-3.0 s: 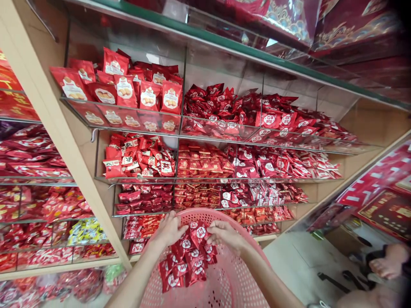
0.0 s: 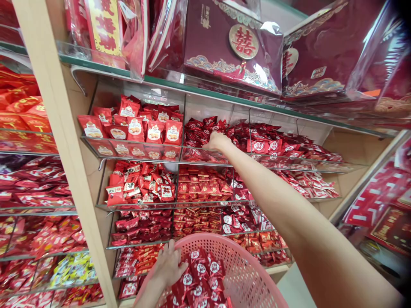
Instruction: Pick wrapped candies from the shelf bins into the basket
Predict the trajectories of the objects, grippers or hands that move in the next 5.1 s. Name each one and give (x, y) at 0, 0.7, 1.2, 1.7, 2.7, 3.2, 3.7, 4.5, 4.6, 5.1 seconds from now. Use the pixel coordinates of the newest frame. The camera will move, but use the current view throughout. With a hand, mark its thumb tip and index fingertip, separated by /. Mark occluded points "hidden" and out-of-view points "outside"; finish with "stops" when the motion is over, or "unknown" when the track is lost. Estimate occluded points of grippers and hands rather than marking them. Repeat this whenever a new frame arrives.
pink perforated plastic basket: (209, 278) (216, 295) outside outside outside (213, 305) (210, 280) (210, 281) (212, 282) outside
dark red wrapped candy: hidden (217, 182) (224, 296) hidden hidden hidden hidden hidden hidden hidden
dark red wrapped candy: hidden hidden hidden hidden hidden hidden hidden (219, 145) (222, 139) (225, 259)
right hand: (203, 150)/(212, 137) (217, 188)/(217, 177) outside/(226, 303) outside/(220, 304) (225, 298)/(221, 300) (212, 281)/(215, 272) (212, 143)/(218, 143) (221, 139)/(222, 140) (224, 133)/(226, 136) (226, 249)/(231, 255)

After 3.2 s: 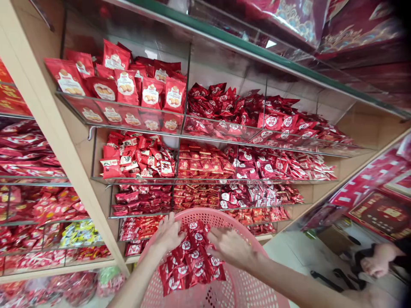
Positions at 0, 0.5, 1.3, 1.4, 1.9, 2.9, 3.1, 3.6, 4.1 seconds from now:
pink perforated plastic basket: (209, 265) (207, 246) (207, 246) (208, 247) (212, 269) (212, 269) (212, 269) (210, 261) (208, 246)
dark red wrapped candy: hidden hidden (226, 117) (231, 107) (223, 230) (215, 252) (214, 252) (214, 237) (214, 237)
right hand: (209, 247)/(212, 240) (218, 114)/(225, 115) (229, 109)/(229, 112) (235, 100)/(236, 104) (224, 222)/(228, 227) (220, 248)/(224, 249) (220, 251)/(223, 248) (226, 212)/(229, 214) (205, 110)/(213, 112)

